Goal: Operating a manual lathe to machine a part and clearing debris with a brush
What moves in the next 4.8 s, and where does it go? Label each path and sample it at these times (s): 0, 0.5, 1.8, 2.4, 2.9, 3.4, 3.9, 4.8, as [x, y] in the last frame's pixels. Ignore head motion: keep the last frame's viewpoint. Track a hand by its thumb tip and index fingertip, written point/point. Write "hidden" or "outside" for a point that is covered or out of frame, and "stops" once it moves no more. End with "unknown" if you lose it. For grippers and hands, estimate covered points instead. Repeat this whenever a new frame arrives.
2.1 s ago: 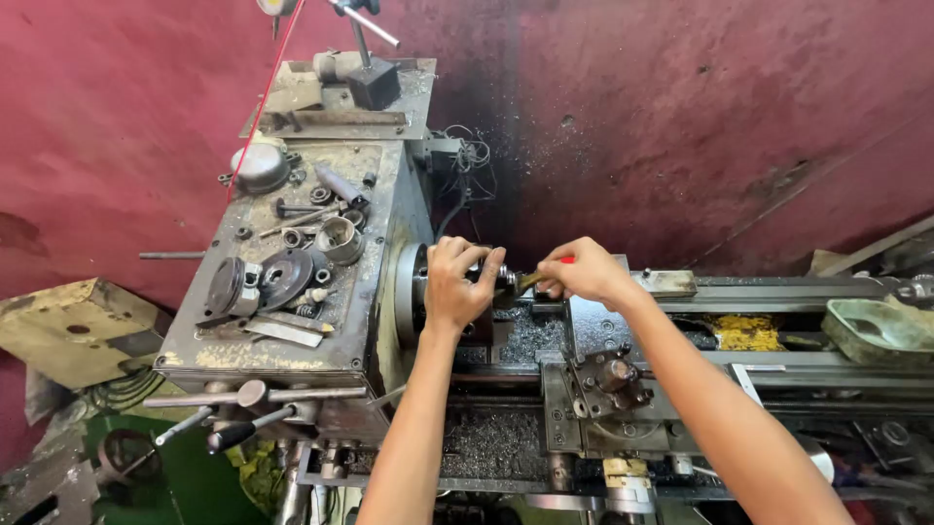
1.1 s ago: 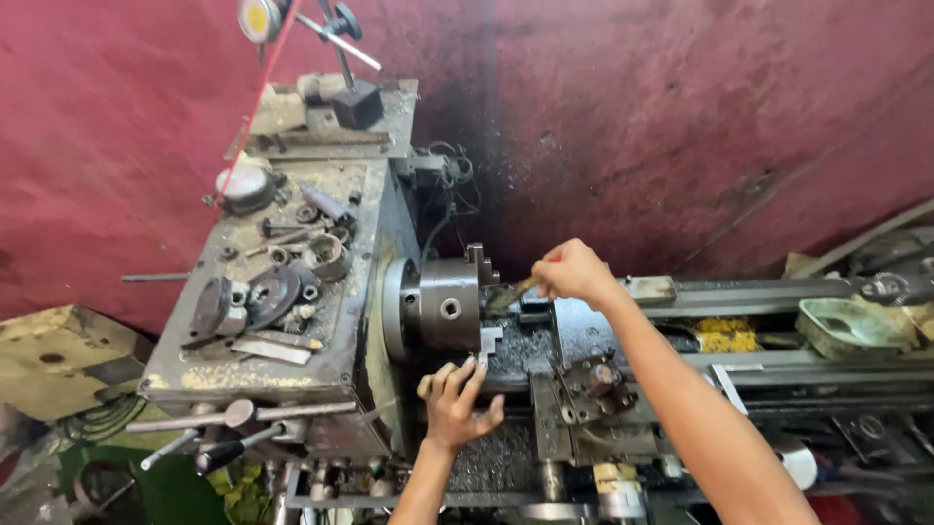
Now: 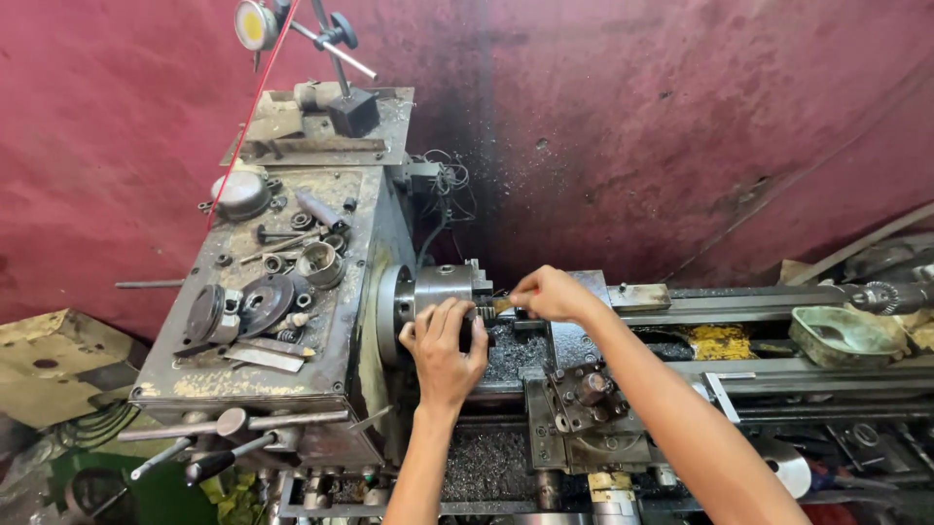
left hand: [478, 321]/[474, 307] [482, 370]/[476, 359] [486, 298]/[480, 298] [485, 398]/[481, 375] [476, 341]/[464, 310] [483, 338]/[480, 326] [491, 416]/[480, 378] [481, 367]/[480, 347]
right hand: [511, 300]/[511, 305] [508, 301]/[520, 306] [506, 300]/[510, 308] [503, 300]/[521, 310] [497, 303]/[516, 312] [501, 301]/[524, 310] [529, 283]/[553, 300] [509, 297]/[536, 307]

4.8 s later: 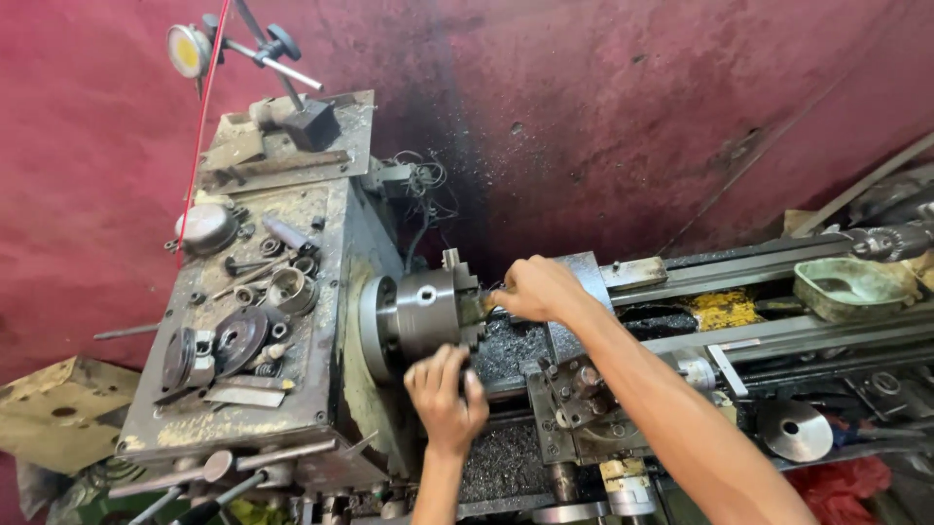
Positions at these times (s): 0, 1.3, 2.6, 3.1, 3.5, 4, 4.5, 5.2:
left hand: [470, 373]/[467, 352] [480, 376]/[466, 354] [484, 407]/[469, 377] [499, 417]/[492, 394] [468, 265]/[452, 248] [456, 260]/[452, 252] [461, 271]/[455, 260] [470, 397]/[459, 376]
right hand: [492, 296]/[522, 302] [477, 305]/[497, 319] [495, 291]/[528, 302] [489, 300]/[514, 302] [485, 303]/[505, 311] [489, 303]/[508, 307] [495, 296]/[521, 301] [483, 308]/[523, 313]

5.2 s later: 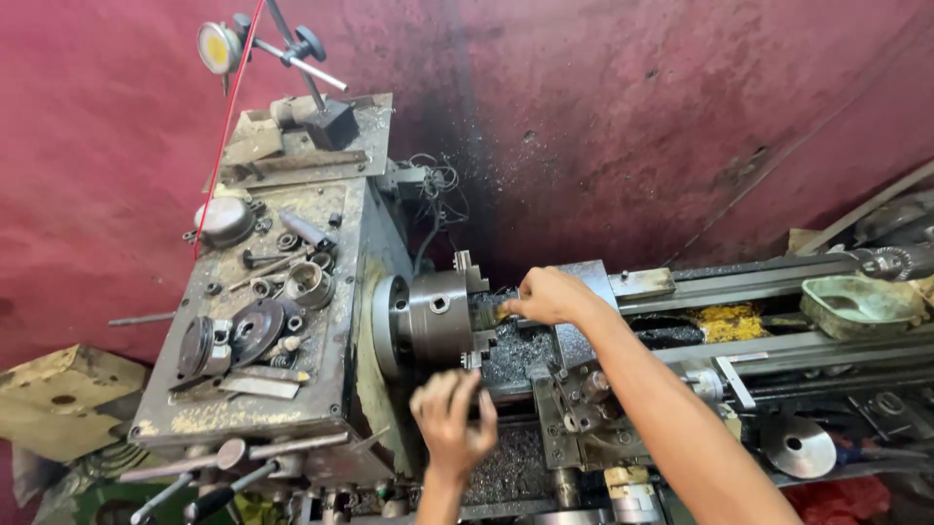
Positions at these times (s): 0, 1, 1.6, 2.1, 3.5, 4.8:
left hand: [486, 395]/[476, 374] [483, 304]/[479, 282] [514, 431]/[492, 387] [472, 265]/[465, 257] [477, 402]/[477, 389] [497, 379]/[484, 349]

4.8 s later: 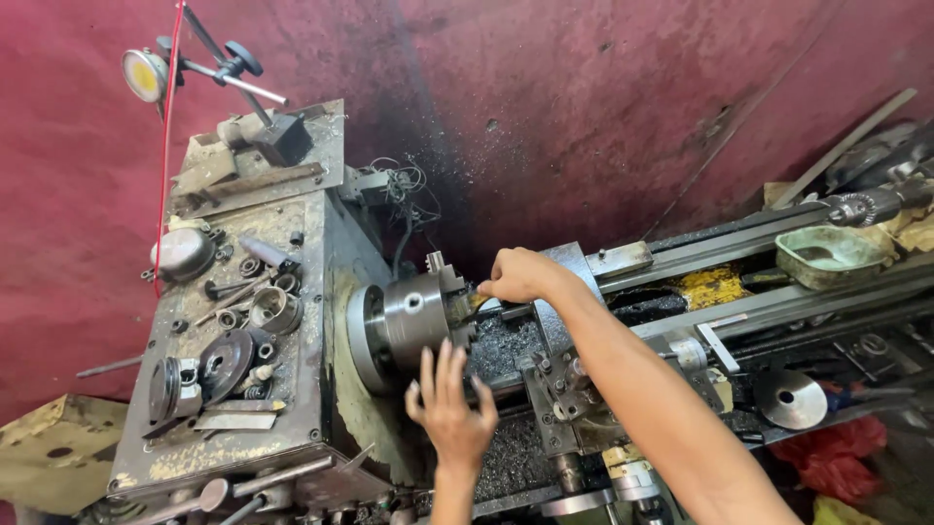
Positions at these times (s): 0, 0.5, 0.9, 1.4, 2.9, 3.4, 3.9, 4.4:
left hand: [478, 379]/[461, 351] [474, 410]/[462, 398] [444, 252]/[423, 237] [445, 256]/[440, 257] [461, 262]/[435, 239] [442, 271]/[437, 277] [500, 416]/[474, 376] [443, 248]/[435, 246]
right hand: [480, 290]/[511, 297] [486, 284]/[517, 292] [474, 300]/[500, 312] [483, 299]/[495, 301] [475, 298]/[482, 296] [480, 290]/[493, 292] [472, 296]/[489, 292] [490, 291]/[506, 296]

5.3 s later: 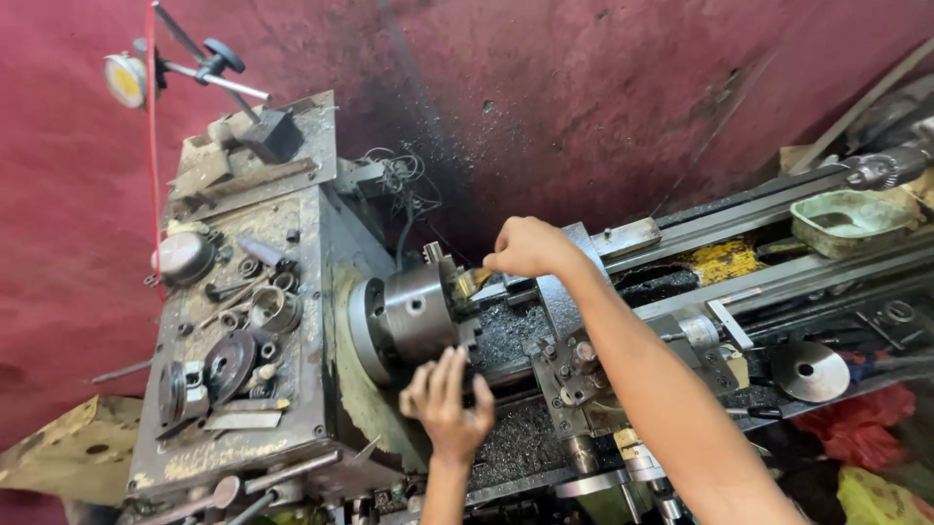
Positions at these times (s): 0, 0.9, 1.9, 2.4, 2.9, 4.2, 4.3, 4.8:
red-handled paint brush: [477, 277] [479, 289] [474, 278] [480, 256] [481, 295] [511, 303] [511, 306] [525, 303]
left hand: [482, 375]/[464, 353] [426, 240]/[426, 238] [433, 219]/[445, 250] [414, 229]/[442, 249] [507, 411]/[480, 379] [441, 268]/[431, 256] [456, 261]/[449, 266] [445, 263]/[448, 266]
right hand: [491, 262]/[510, 272] [481, 284]/[497, 294] [484, 265]/[503, 278] [501, 243]/[520, 260] [485, 288]/[516, 288] [527, 304]/[543, 306] [525, 306]/[537, 304] [533, 306]/[556, 318]

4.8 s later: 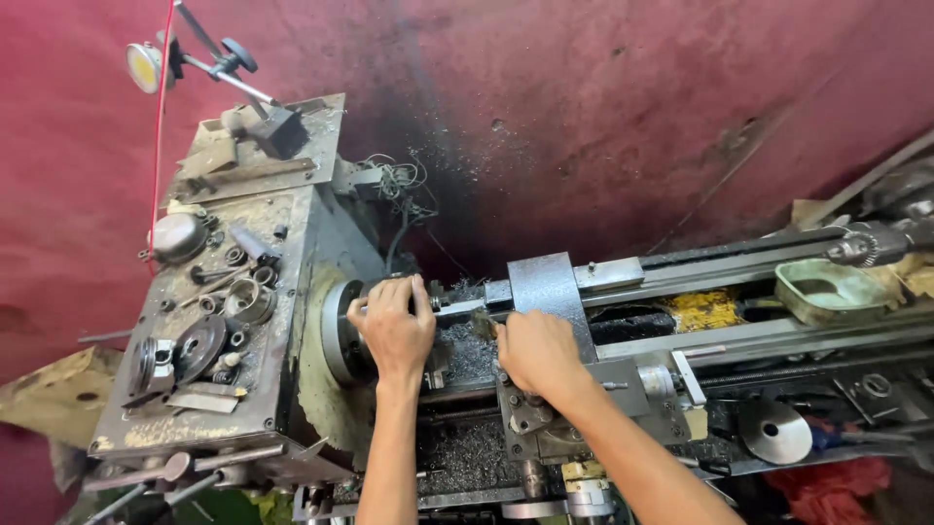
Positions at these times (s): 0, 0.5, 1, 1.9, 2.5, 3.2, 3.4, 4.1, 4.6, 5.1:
red-handled paint brush: [489, 330] [496, 308] [461, 298] [542, 276] [640, 257] [646, 254] [619, 259] [683, 251] [653, 244] [633, 248]
steel three-jaw lathe chuck: [388, 330] [390, 325] [401, 307] [405, 311] stops
left hand: [417, 281]/[421, 283] [463, 409]/[437, 384] [395, 358]/[395, 345] [464, 288]/[454, 257] [591, 349]/[581, 325] [609, 335]/[598, 323] stops
right hand: [494, 334]/[517, 349] [510, 312]/[527, 333] [471, 288]/[492, 298] [565, 269]/[569, 280] [653, 238]/[655, 261] [651, 237]/[651, 250] [630, 244]/[627, 252] [698, 239]/[694, 253] [666, 229]/[661, 245] [649, 230]/[646, 246]

